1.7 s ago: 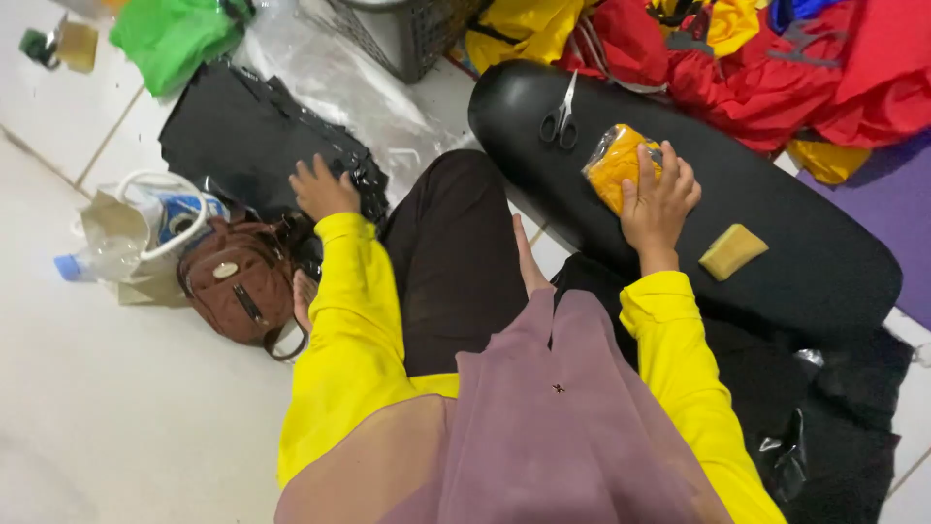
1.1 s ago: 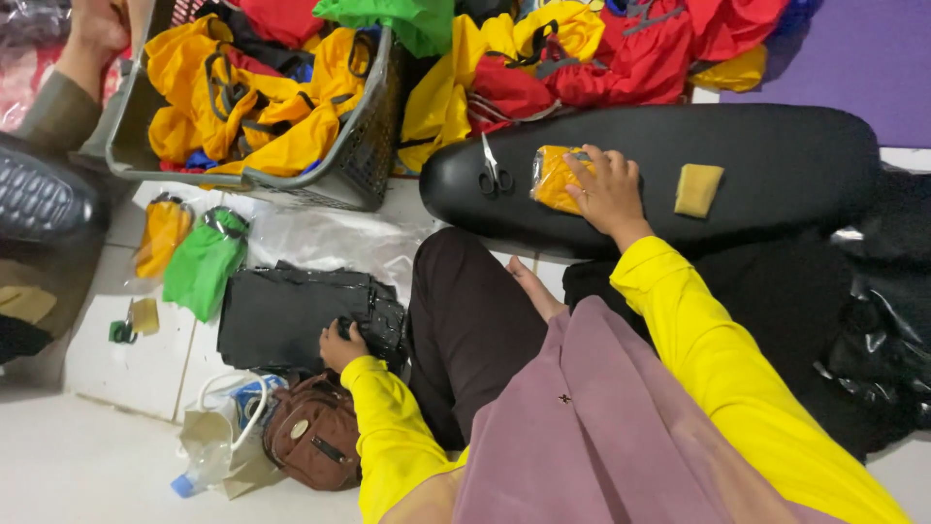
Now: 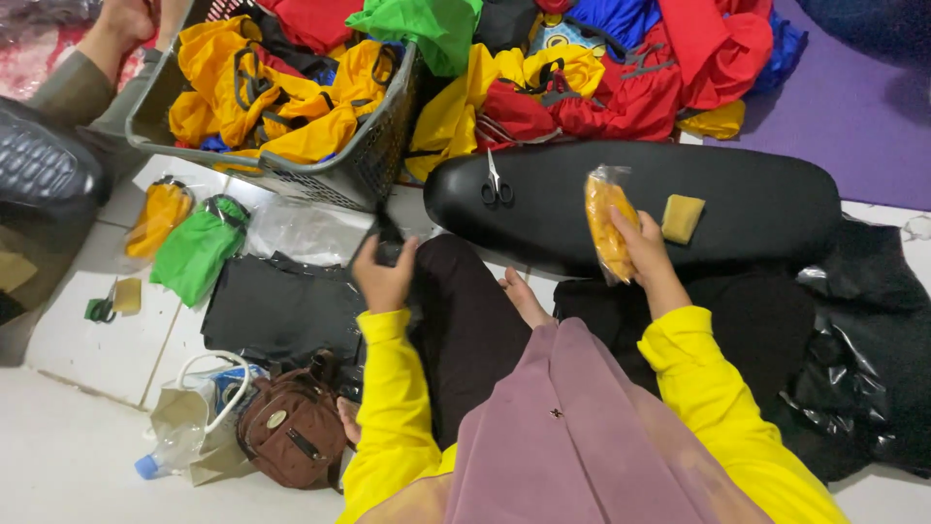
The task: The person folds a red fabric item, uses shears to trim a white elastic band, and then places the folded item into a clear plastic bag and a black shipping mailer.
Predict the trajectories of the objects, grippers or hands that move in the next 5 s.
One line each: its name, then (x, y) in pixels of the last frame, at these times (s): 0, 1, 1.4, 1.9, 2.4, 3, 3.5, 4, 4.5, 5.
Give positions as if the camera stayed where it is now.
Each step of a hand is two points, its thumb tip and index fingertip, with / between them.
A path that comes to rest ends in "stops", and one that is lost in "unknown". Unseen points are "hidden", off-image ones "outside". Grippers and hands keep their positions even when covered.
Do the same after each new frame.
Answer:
yellow fabric item in clear plastic bag: (611, 224) (600, 257) (597, 266) (628, 249) (617, 269) (611, 236) (600, 229) (584, 207) (575, 200) hidden
black plastic shipping mailer: (387, 247) (576, 189) (595, 188) (642, 96) (659, 181) (632, 128) (605, 151) (599, 141) (598, 145) (591, 145)
left hand: (413, 242)/(384, 239) (585, 223)/(573, 209) (598, 239)/(579, 200) (599, 238)/(580, 206) (577, 233)/(586, 224) (581, 210)/(599, 207) (573, 227)/(584, 220) (571, 223)/(577, 228) (575, 233)/(593, 237) (565, 229)/(586, 245)
right hand: (611, 209)/(618, 216) (611, 244)/(602, 221) (606, 243)/(594, 218) (623, 278)/(639, 198) (609, 262)/(603, 232) (610, 220)/(638, 192) (604, 207)/(633, 213) (571, 230)/(585, 198) (575, 224)/(584, 174) (587, 203)/(580, 188)

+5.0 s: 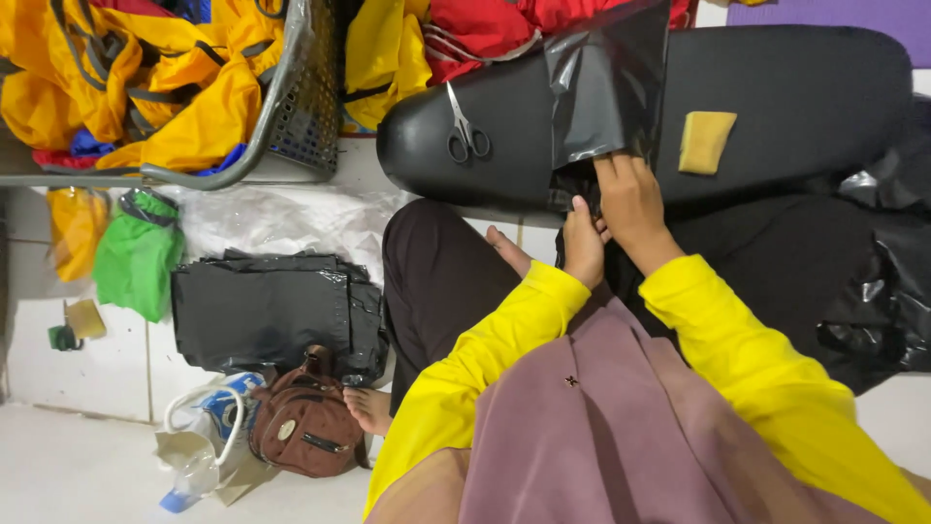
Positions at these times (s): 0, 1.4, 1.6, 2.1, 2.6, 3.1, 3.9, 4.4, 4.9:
black plastic shipping mailer: (605, 90) (600, 161) (602, 156) (619, 145) (633, 104) (607, 54) (583, 74) (567, 76) outside
left hand: (575, 194)/(600, 205) (558, 186)/(580, 164) (534, 177)/(561, 163) (547, 171)/(533, 141) (613, 177)/(622, 136) (606, 171)/(611, 133) (595, 166)/(609, 128) (604, 180)/(570, 122) (599, 171)/(582, 120)
right hand: (602, 168)/(593, 149) (642, 188)/(624, 177) (639, 190)/(632, 187) (631, 156)/(640, 148) (619, 169)/(622, 135) (597, 136)/(594, 89) (578, 141)/(590, 90) (587, 128)/(579, 99) (587, 123)/(571, 86)

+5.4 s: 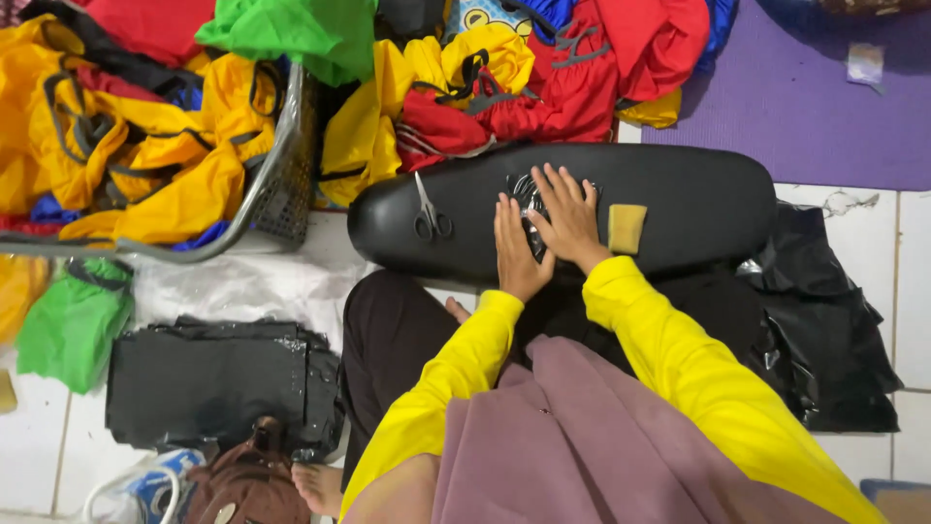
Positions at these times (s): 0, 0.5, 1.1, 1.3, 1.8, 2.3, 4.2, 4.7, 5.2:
black plastic shipping mailer: (547, 208) (622, 261) (807, 316) (798, 293) (798, 293) (798, 293) hidden hidden hidden
red fabric cover with pale elastic band: (655, 41) (655, 41) (655, 41) (655, 41) (638, 17) (550, 145) (772, 379) (615, 139) (527, 185)
left hand: (547, 247)/(514, 202) (571, 262)/(522, 214) (550, 248)/(538, 216) (549, 247)/(537, 215) (544, 230)/(537, 209) (504, 214)/(486, 191) (575, 351)/(580, 340) (528, 236)/(538, 218) (455, 248)/(441, 213)
right hand: (530, 212)/(533, 170) (638, 237)/(677, 197) (758, 336)/(761, 304) (765, 298)/(778, 284) (606, 45)/(613, 29) (610, 260)/(619, 224) outside (913, 176)/(903, 161) (691, 230)/(710, 200)

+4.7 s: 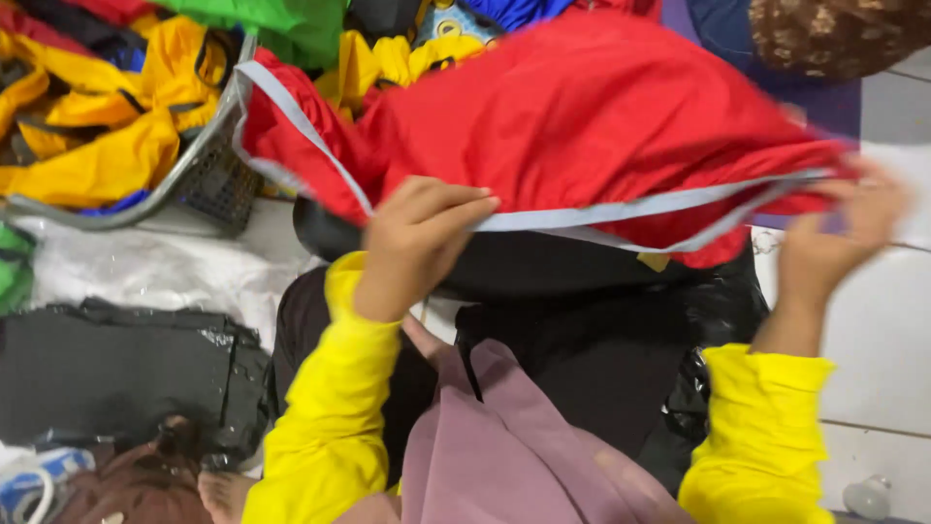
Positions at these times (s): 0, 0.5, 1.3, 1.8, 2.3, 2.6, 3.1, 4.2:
red fabric cover with pale elastic band: (567, 138) (477, 181) (486, 193) (477, 199) (477, 199) (477, 199) (484, 184) (554, 381)
black-handled scissors: hidden hidden hidden (337, 237) (319, 237) (314, 258) (562, 269) (681, 485)
small yellowish flattened tape roll: (655, 262) (655, 262) (676, 269) (645, 285) (639, 374) (646, 368) stops
left hand: (477, 219)/(489, 200) (399, 238)/(387, 199) (366, 236)/(363, 217) (357, 227)/(331, 210) (339, 226)/(320, 222) (348, 256)/(327, 248) (388, 249)/(383, 219) (493, 419)/(496, 408)
right hand: (812, 205)/(806, 190) (626, 243)/(644, 216) (651, 259)/(679, 244) (650, 278)/(654, 276) (633, 356)/(635, 339) (508, 296)/(484, 280) (561, 254)/(547, 245) (618, 478)/(636, 476)

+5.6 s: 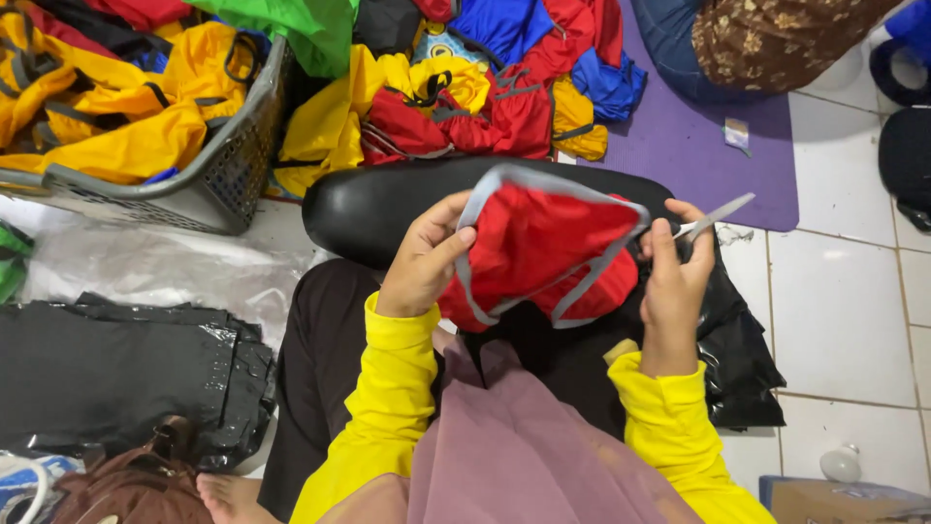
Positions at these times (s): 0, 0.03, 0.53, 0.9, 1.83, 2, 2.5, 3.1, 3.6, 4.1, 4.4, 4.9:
red fabric cover with pale elastic band: (545, 247) (540, 245) (518, 256) (506, 263) (494, 246) (508, 247) (522, 244) (503, 294) (487, 278) (543, 300) (531, 292) (526, 280)
black-handled scissors: (695, 229) (690, 233) (585, 251) (582, 257) (558, 238) (577, 219) (554, 265) (640, 261) (606, 269) (712, 239) (684, 224) (665, 206)
left hand: (474, 226)/(486, 194) (476, 228)/(486, 182) (471, 228)/(479, 189) (461, 240)/(472, 215) (532, 317)/(506, 198) (496, 256)/(493, 237) (460, 279)/(461, 270) (472, 231)/(440, 184) (477, 332)/(459, 307) (447, 262)/(445, 266) (412, 237)/(420, 247) (433, 264)/(441, 233)
right hand: (659, 219)/(666, 206) (653, 220)/(668, 203) (566, 287)/(580, 209) (554, 275)/(575, 209) (518, 274)/(532, 229) (525, 265)/(546, 216) (531, 261)/(539, 246) (597, 302)/(613, 267) (582, 292)/(590, 262) (664, 268)/(692, 230) (654, 263)/(662, 218) (643, 236)/(645, 202)

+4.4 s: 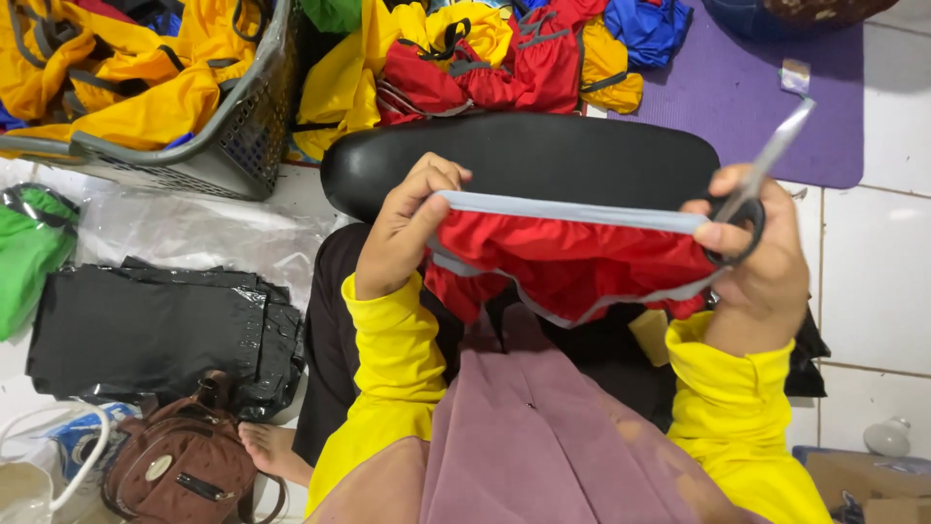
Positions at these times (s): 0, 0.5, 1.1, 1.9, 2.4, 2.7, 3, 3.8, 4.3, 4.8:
red fabric cover with pale elastic band: (570, 262) (565, 249) (608, 233) (614, 251) (552, 248) (552, 217) (549, 228) (557, 238) (538, 236) (496, 256)
black-handled scissors: (749, 192) (727, 172) (815, 180) (813, 191) (790, 211) (618, 267) (650, 254) (651, 266) (703, 263) (769, 240)
left hand: (448, 200)/(456, 212) (469, 229)/(478, 197) (511, 256)/(518, 238) (513, 199)/(541, 230) (550, 212)/(561, 198) (558, 199)/(541, 209) (552, 205)/(535, 215) (576, 232)/(563, 215) (555, 230)/(567, 208) (592, 281)/(599, 269)
right hand: (710, 235)/(723, 186) (698, 206)/(704, 168) (779, 177)/(828, 152) (762, 193)/(819, 168) (685, 212)/(742, 194) (557, 259)/(604, 248) (583, 247)/(640, 231) (591, 240)/(638, 218) (633, 270)/(669, 233) (706, 245)/(749, 205)

